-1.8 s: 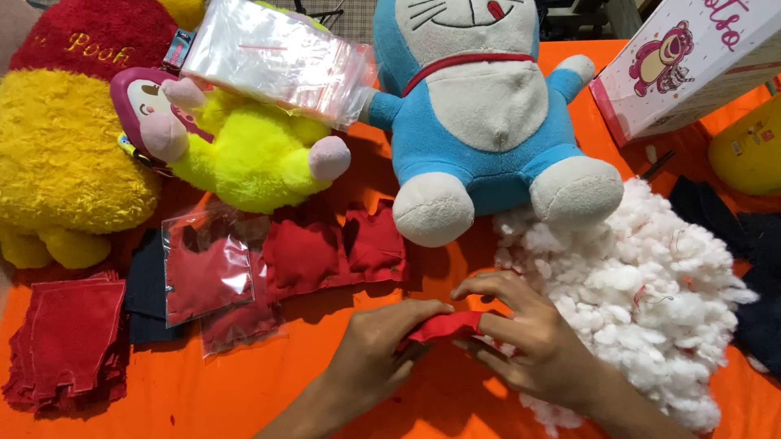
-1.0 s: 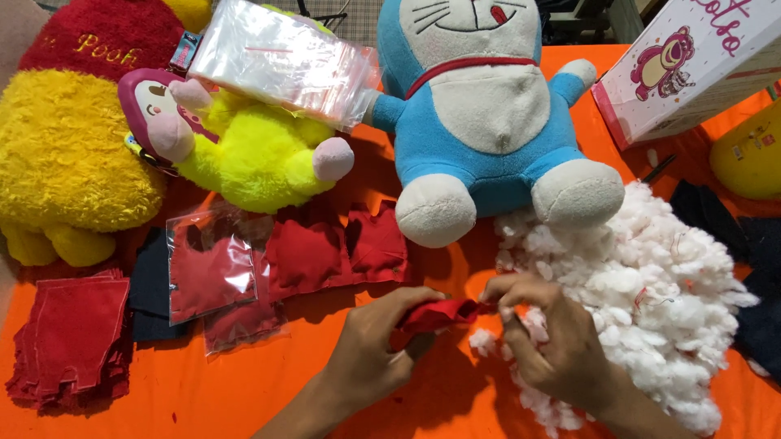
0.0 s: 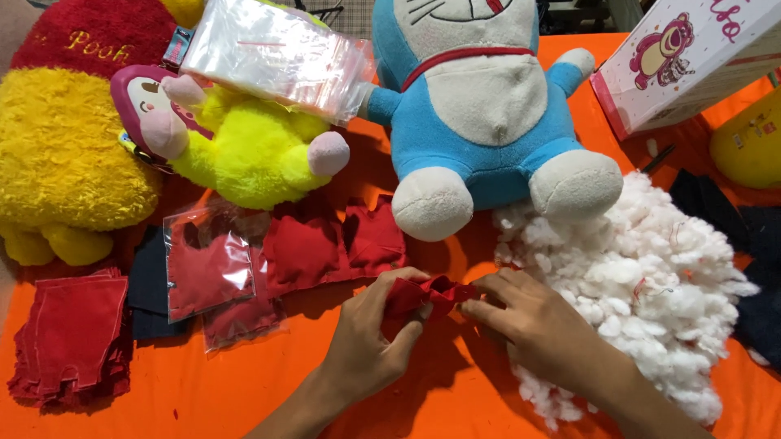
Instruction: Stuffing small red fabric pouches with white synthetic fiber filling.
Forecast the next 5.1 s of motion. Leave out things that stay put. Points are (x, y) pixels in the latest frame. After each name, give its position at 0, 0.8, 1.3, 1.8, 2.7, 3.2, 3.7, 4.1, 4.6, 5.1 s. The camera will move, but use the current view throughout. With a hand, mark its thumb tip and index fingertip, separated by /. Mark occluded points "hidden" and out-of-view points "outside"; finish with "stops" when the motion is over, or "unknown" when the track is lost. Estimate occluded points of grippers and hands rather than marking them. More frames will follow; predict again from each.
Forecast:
small red fabric pouch: (425, 300) (425, 299) (427, 303) (422, 296) (433, 318) (438, 331) (439, 335) (437, 336) (431, 333) (428, 317)
tuft of white fiber filling: hidden hidden (479, 296) (478, 292) (478, 285) (465, 328) (468, 332) (459, 332) hidden hidden
left hand: (424, 316)/(427, 278) (422, 315)/(425, 281) (422, 315)/(425, 285) (423, 306)/(422, 280) (446, 321)/(435, 300) (452, 333)/(449, 320) (459, 348)/(450, 318) (456, 344)/(447, 320) (452, 344)/(442, 321) (448, 323)/(431, 309)
right hand: (483, 313)/(463, 304) (490, 307)/(468, 280) (484, 306)/(490, 306) (481, 305)/(480, 290) (488, 298)/(479, 291) (474, 341)/(469, 330) (473, 339)/(472, 321) (466, 336)/(458, 324) (460, 349)/(451, 330) (465, 333)/(463, 320)

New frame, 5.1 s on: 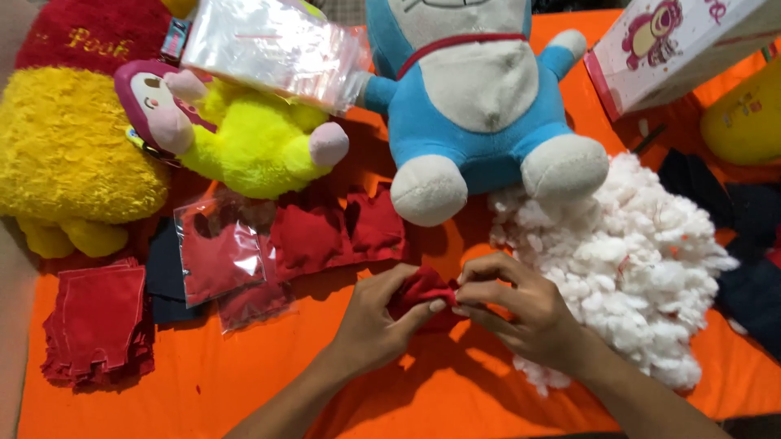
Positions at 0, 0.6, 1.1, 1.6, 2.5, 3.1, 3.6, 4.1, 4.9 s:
small red fabric pouch: (426, 296) (429, 300) (431, 302) (430, 299) (438, 304) (442, 305) (440, 302) (440, 302) (443, 309)
left hand: (445, 301)/(429, 288) (450, 306)/(429, 303) (451, 308)/(439, 301) (449, 314)/(437, 278) (447, 313)/(440, 304) (435, 314)/(442, 302) (437, 312)/(442, 297) (436, 311)/(443, 288) (441, 317)/(440, 303)
right hand: (460, 309)/(458, 298) (459, 311)/(456, 288) (457, 314)/(448, 296) (467, 303)/(455, 289) (467, 314)/(460, 302) (459, 324)/(454, 318) (461, 323)/(460, 304) (461, 324)/(459, 303) (461, 329)/(455, 320)

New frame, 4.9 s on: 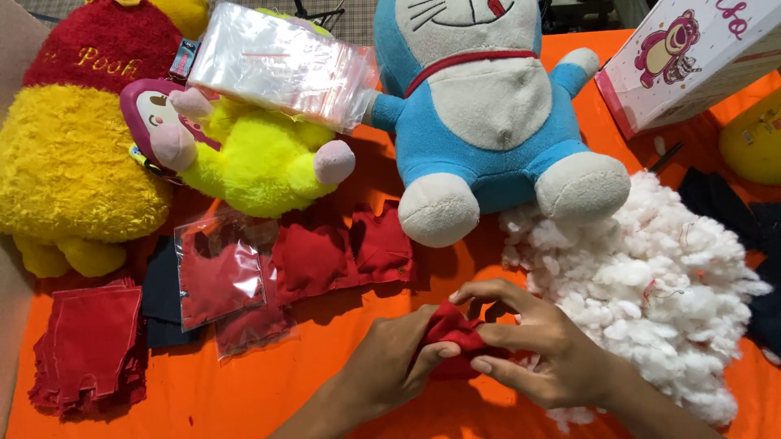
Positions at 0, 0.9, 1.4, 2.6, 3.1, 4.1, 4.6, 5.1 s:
small red fabric pouch: (454, 337) (452, 342) (449, 334) (446, 332) (453, 334) (443, 324) stops
left hand: (452, 346)/(450, 329) (459, 356)/(445, 324) (458, 353)/(444, 320) (448, 342)/(458, 318) (453, 344)/(461, 323) (445, 333)/(444, 316) (440, 325)/(443, 307) (436, 322)/(440, 303)
right hand: (475, 360)/(467, 349) (463, 386)/(435, 348) (486, 346)/(478, 344) (472, 354)/(466, 335) (468, 357)/(475, 350) (515, 313)/(484, 295) (476, 331)/(476, 319) (497, 373)/(462, 361)

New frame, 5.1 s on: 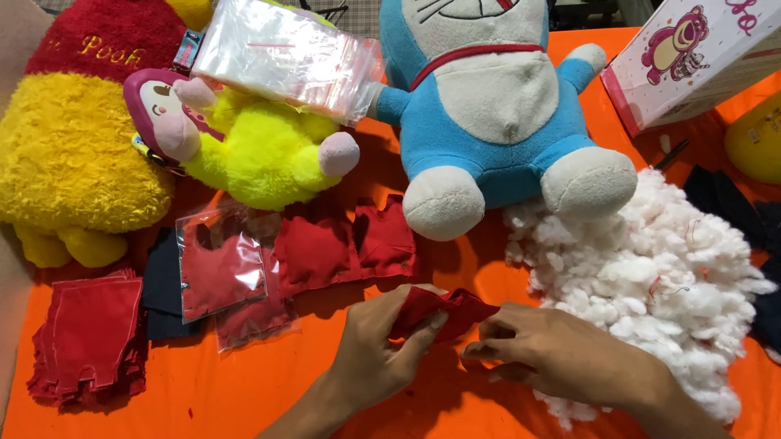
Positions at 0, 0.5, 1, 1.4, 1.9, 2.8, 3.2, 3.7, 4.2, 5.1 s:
small red fabric pouch: (442, 315) (442, 315) (441, 314) (441, 314) (442, 314) (449, 322) (452, 322) (454, 326) (456, 324) (463, 335)
tuft of white fiber filling: hidden hidden hidden hidden hidden hidden hidden (503, 318) (495, 308) (489, 305)
left hand: (439, 316)/(442, 297) (440, 318)/(443, 300) (439, 316)/(441, 297) (437, 316)/(441, 298) (440, 316)/(444, 298) (447, 325)/(451, 307) (450, 329)/(455, 312) (453, 328)/(457, 320) (456, 327)/(453, 321) (463, 340)/(465, 326)
right hand: (498, 369)/(463, 357) (494, 341)/(482, 334) (494, 310)/(494, 315) (508, 305)/(489, 277) (515, 314)/(489, 294) (492, 301)/(485, 285) (497, 307)/(473, 283) (495, 303)/(484, 278) (496, 303)/(494, 267) (490, 303)/(476, 287)

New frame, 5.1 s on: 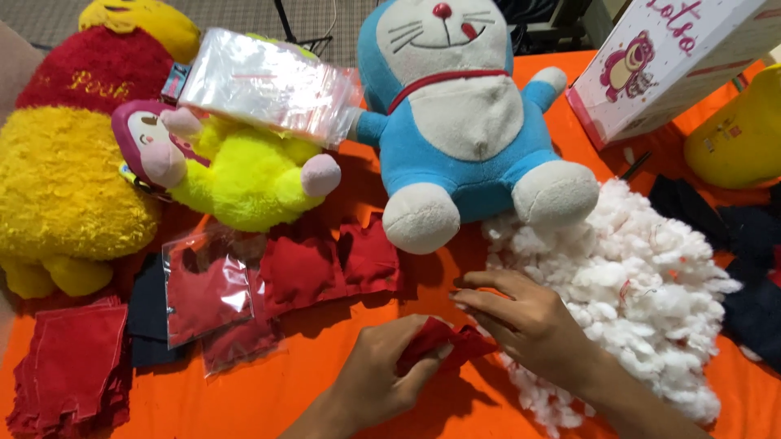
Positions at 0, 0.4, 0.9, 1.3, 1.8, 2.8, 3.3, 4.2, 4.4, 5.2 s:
tuft of white fiber filling: (468, 314) (465, 312) (463, 320) (457, 320) (459, 333) hidden hidden hidden hidden hidden
left hand: (445, 349)/(447, 336) (437, 342)/(438, 312) (443, 338)/(437, 324) (443, 340)/(441, 324) (449, 345)/(445, 330) (453, 354)/(445, 325) (451, 356)/(447, 323) (429, 348)/(439, 314) stops
right hand: (470, 312)/(456, 297) (484, 312)/(466, 297) (469, 338)/(463, 329) (465, 331)/(463, 319) (470, 337)/(465, 336) (462, 343)/(459, 333) (466, 347)/(464, 328) (462, 340)/(470, 341) (462, 338)/(472, 344) (471, 330)/(464, 334)

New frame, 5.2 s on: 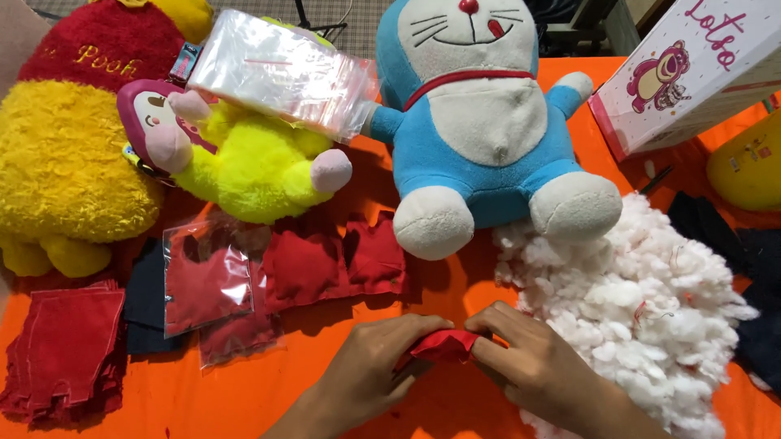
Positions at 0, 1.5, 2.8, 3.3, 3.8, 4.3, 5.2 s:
small red fabric pouch: (442, 346) (443, 347) (431, 330) (429, 330) (431, 329) stops
tuft of white fiber filling: hidden hidden (500, 300) (479, 305) (481, 288) (475, 289) (473, 290)
left hand: (434, 355)/(447, 324) (441, 355)/(450, 326) (437, 341)/(431, 313) (436, 339)/(431, 313) (437, 341)/(433, 313) (437, 342)/(433, 316) (440, 345)/(438, 319)
right hand: (477, 342)/(470, 346) (475, 353)/(478, 352) (492, 308)/(496, 269) (499, 309)/(481, 293) (488, 318)/(479, 300) (493, 313)/(477, 307) (479, 320)/(473, 300)

